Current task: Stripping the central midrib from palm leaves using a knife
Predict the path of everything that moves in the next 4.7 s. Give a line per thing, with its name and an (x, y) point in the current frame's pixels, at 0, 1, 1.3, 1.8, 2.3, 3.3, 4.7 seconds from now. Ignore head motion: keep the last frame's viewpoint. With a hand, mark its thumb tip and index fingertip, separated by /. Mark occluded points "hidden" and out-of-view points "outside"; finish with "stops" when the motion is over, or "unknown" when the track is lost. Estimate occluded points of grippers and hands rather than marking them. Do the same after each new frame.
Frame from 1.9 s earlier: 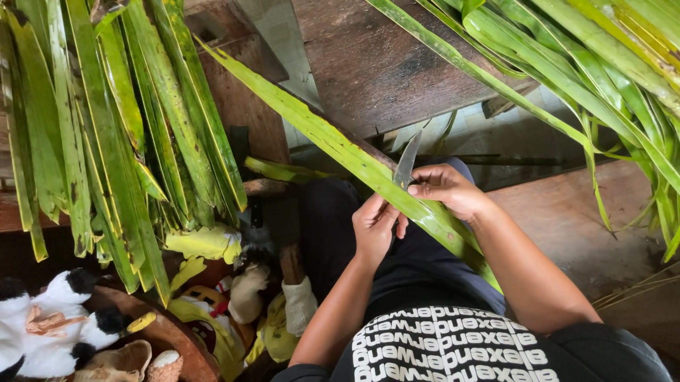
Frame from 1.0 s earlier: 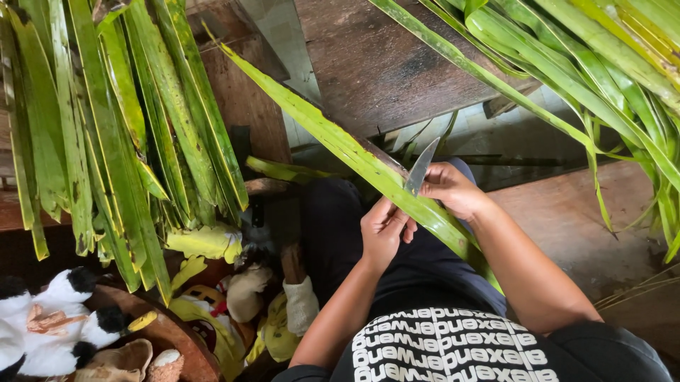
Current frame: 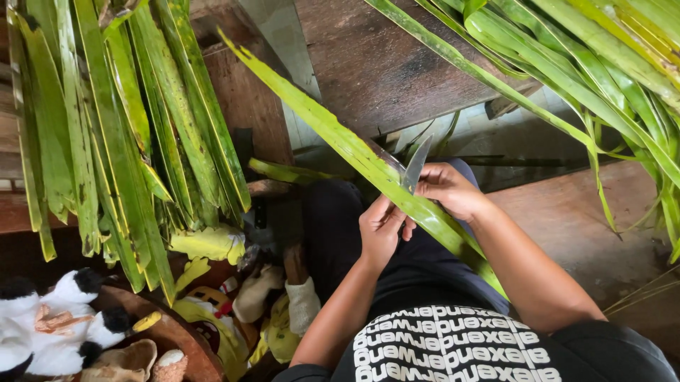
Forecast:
black-handled knife: (407, 189) (399, 184) (398, 183) (408, 189) (399, 186) (401, 187) (389, 184)
long green palm leaf: (377, 173) (382, 185) (381, 184) (390, 183) (390, 192) (386, 187) (385, 194)
left hand: (405, 201)/(412, 188) (397, 201)/(404, 189) (397, 201)/(402, 185) (409, 204)/(416, 191) (397, 202)/(400, 183) (398, 204)/(395, 180) (388, 200)/(382, 174)
right hand: (408, 190)/(401, 188) (401, 190)/(400, 193) (411, 194)/(411, 197) (407, 194)/(402, 191) (412, 193)/(411, 197) (403, 191)/(396, 187) (388, 188)/(392, 192)

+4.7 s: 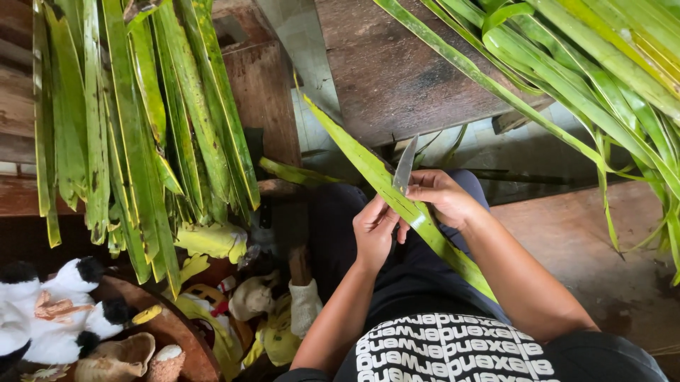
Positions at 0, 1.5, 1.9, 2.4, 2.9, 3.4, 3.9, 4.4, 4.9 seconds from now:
long green palm leaf: (395, 198) (395, 198) (397, 197) (398, 202) (404, 204) (403, 207) (402, 207) (405, 211) (405, 212)
left hand: (398, 205)/(393, 178) (394, 204)/(386, 176) (398, 204)/(387, 171) (393, 203)/(385, 175) (398, 205)/(387, 172) (392, 203)/(382, 174) stops
right hand: (399, 192)/(402, 197) (397, 188)/(395, 192) (402, 188)/(403, 190) (395, 192)/(399, 194) (396, 184)/(397, 185) (395, 193)/(395, 194) (391, 181)/(391, 183) (391, 196)/(393, 196) (387, 193)/(386, 192)

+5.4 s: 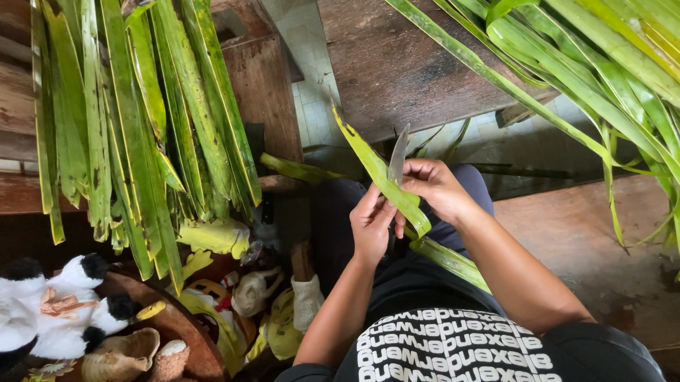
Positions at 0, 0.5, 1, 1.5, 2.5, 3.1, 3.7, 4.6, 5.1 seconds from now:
black-handled knife: (393, 183) (394, 183) (400, 186) (385, 183) (377, 170) (384, 172) (356, 173) (374, 196) (392, 190)
long green palm leaf: (410, 210) (411, 216) (416, 221) (415, 218) (411, 226) (407, 226) (400, 205) (401, 165) (386, 183)
narrow green palm leaf strip: hidden hidden hidden hidden hidden hidden hidden (422, 206) (392, 169)
left hand: (395, 199)/(384, 168) (393, 199)/(384, 169) (395, 202)/(392, 173) (386, 198)/(377, 168) (378, 188)/(368, 161) (384, 187)/(387, 186) (358, 182)/(359, 172) (369, 184)/(377, 187) (389, 186)/(398, 194)
right hand: (387, 193)/(389, 189) (395, 185)/(393, 184) (401, 183)/(401, 181) (403, 179)/(405, 179) (396, 178)/(394, 167) (396, 172)/(394, 162) (427, 221)/(426, 224) (418, 188)/(416, 179) (398, 211)/(398, 207)

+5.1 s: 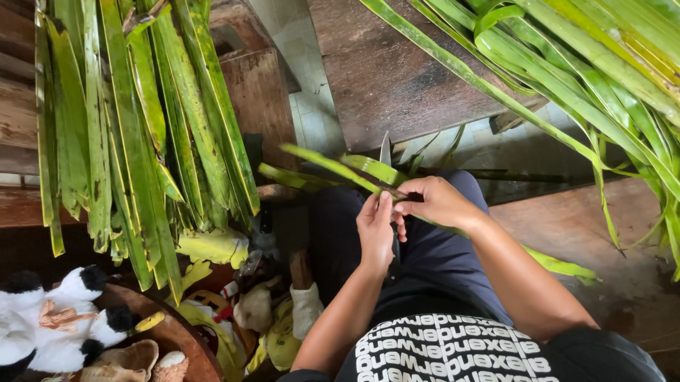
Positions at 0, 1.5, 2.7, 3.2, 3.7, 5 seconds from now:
black-handled knife: (389, 196) (396, 214) (392, 219) (393, 226) (392, 222) (389, 197)
long green palm leaf: (382, 189) (387, 193) (395, 196) (389, 191) (391, 187) (339, 161)
narrow green palm leaf strip: (388, 175) (408, 179) (438, 176) (425, 174) (485, 201) (509, 199)
left hand: (386, 192)/(395, 200) (387, 197)/(397, 211) (386, 201)/(399, 214) (390, 213)/(397, 214) (391, 207)/(395, 207) (388, 204)/(378, 177)
right hand: (394, 216)/(395, 213) (413, 209)/(403, 195) (421, 211)/(406, 187) (414, 208)/(403, 184) (416, 206)/(414, 198) (428, 216)/(433, 225)

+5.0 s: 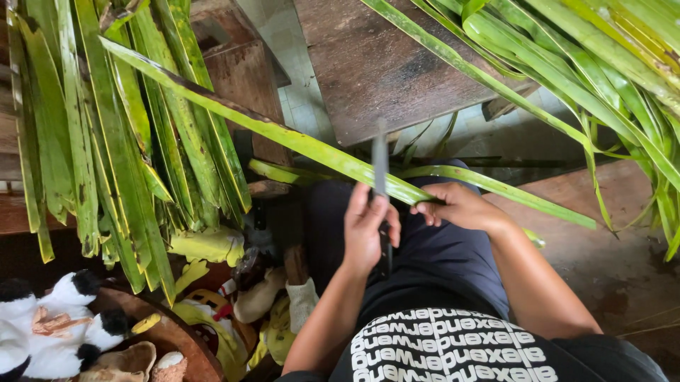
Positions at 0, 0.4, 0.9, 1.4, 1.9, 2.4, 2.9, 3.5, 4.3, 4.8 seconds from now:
black-handled knife: (380, 191) (403, 203) (403, 203) (391, 200) (371, 193) (396, 200) (402, 206) (391, 187) (393, 182) (397, 171)
long green palm leaf: (329, 155) (324, 139) (330, 135) (335, 143) (324, 149) (327, 147) (320, 154) (323, 137) (325, 132) (339, 129)
left hand: (380, 198)/(369, 170) (401, 210)/(394, 178) (404, 207)/(398, 174) (389, 204)/(380, 169) (370, 199)/(360, 166) (393, 207)/(387, 174) (399, 212)/(396, 177) (390, 190)/(392, 161) (393, 184)/(389, 157) (393, 174)/(388, 153)
right hand: (421, 208)/(426, 218) (416, 203)/(412, 207) (415, 203)/(413, 207) (413, 202)/(413, 209) (418, 211)/(417, 216) (410, 196)/(411, 205) (413, 196)/(413, 207) (406, 174)/(406, 180) (408, 167)/(413, 171) (404, 161)/(418, 168)

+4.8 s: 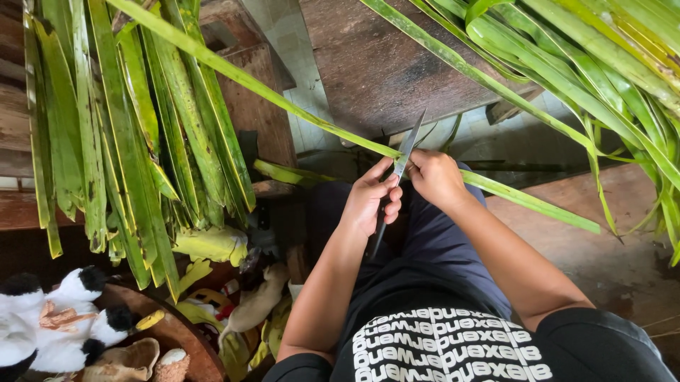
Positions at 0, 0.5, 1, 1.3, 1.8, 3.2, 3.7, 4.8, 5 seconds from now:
black-handled knife: (397, 174) (397, 176) (398, 178) (399, 179) (404, 177) (397, 170) (373, 168) (386, 176) (390, 177)
long green palm leaf: (340, 133) (346, 137) (351, 141) (352, 147) (365, 145) (376, 152) (349, 137) (363, 123) (367, 122)
left hand: (394, 177)/(389, 156) (396, 172)/(392, 155) (397, 171)/(396, 155) (400, 175)/(398, 160) (403, 177)/(402, 161) (397, 176)/(395, 164) (375, 169)/(372, 157) (390, 177)/(382, 158) (392, 179)/(385, 161)
right hand: (405, 164)/(419, 170) (405, 166)/(413, 166) (409, 169)/(407, 164) (412, 175)/(410, 166) (417, 181)/(413, 171) (412, 180)/(409, 176) (411, 186)/(412, 182) (406, 187)/(400, 177) (408, 187)/(401, 178)

